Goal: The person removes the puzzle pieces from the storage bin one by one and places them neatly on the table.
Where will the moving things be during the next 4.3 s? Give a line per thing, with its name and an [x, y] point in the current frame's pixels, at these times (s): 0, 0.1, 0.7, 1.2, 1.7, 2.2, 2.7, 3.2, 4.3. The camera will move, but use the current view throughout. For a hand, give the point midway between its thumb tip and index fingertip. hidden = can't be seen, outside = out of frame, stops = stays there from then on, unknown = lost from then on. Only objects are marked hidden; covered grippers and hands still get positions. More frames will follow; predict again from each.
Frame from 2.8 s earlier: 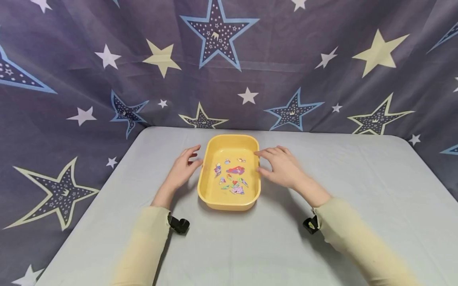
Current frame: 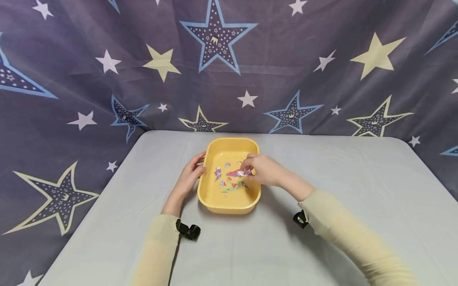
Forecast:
pink pig puzzle piece: [245, 172] [248, 167] [270, 159] [279, 157] [281, 157] [281, 157] [281, 157] hidden [282, 158]
right hand: [239, 174] [242, 169] [262, 160] [272, 157] [276, 157] [276, 158] [274, 157] [261, 152] [228, 182]

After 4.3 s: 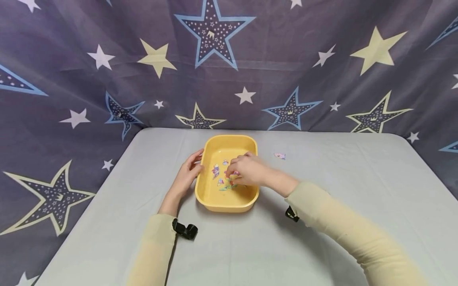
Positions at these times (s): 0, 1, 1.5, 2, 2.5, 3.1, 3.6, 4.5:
orange and green puzzle piece: hidden [232, 182] [232, 182] [234, 176] [240, 165] [255, 152] [271, 149] [290, 150]
right hand: [226, 180] [228, 187] [229, 186] [228, 179] [234, 167] [249, 154] [265, 151] [284, 151]

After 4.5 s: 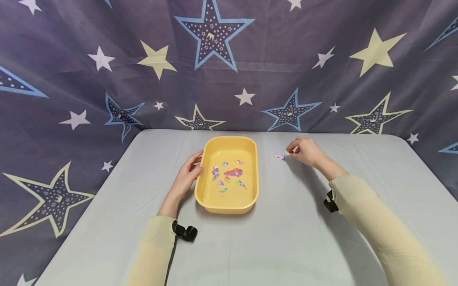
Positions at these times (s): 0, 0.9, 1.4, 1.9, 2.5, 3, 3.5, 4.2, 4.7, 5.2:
green and purple puzzle piece: [241, 184] [241, 184] [241, 184] [241, 184] [241, 184] [241, 184] [239, 183] [237, 182] [235, 176] [243, 161]
right hand: [283, 152] [284, 158] [284, 155] [269, 150] [243, 157] [233, 175] [234, 182] [233, 183] [233, 176] [240, 160]

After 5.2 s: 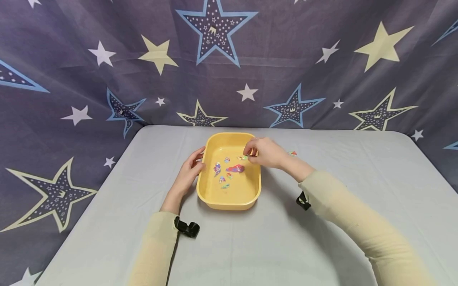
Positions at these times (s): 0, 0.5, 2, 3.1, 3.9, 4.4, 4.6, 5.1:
green and purple puzzle piece: [245, 158] [265, 152] [303, 153] hidden hidden [304, 153] stops
right hand: [242, 157] [261, 151] [299, 152] [288, 146] [253, 146] [230, 155] [223, 159] [214, 169]

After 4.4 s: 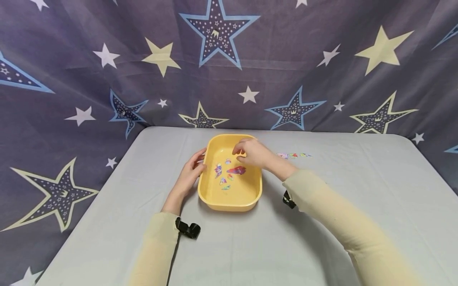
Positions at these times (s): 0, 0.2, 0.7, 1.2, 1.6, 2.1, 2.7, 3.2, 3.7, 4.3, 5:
purple pony puzzle piece: [218, 170] [218, 170] [218, 170] [218, 172] [218, 176] [219, 170] [225, 162] [236, 154] [250, 149] [272, 146] [296, 149]
right hand: [231, 156] [225, 160] [215, 170] [214, 172] [215, 174] [217, 169] [222, 161] [232, 154] [246, 149] [267, 146] [293, 149]

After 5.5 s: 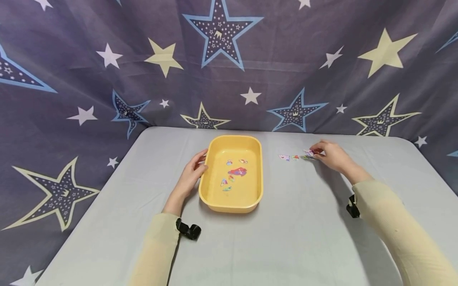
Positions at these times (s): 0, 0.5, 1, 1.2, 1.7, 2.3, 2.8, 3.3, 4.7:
purple pony puzzle piece: [311, 153] [318, 156] [322, 158] stops
right hand: [307, 152] [315, 155] [319, 157] [319, 157] [314, 152] [279, 147] [250, 156] [229, 175] [223, 188]

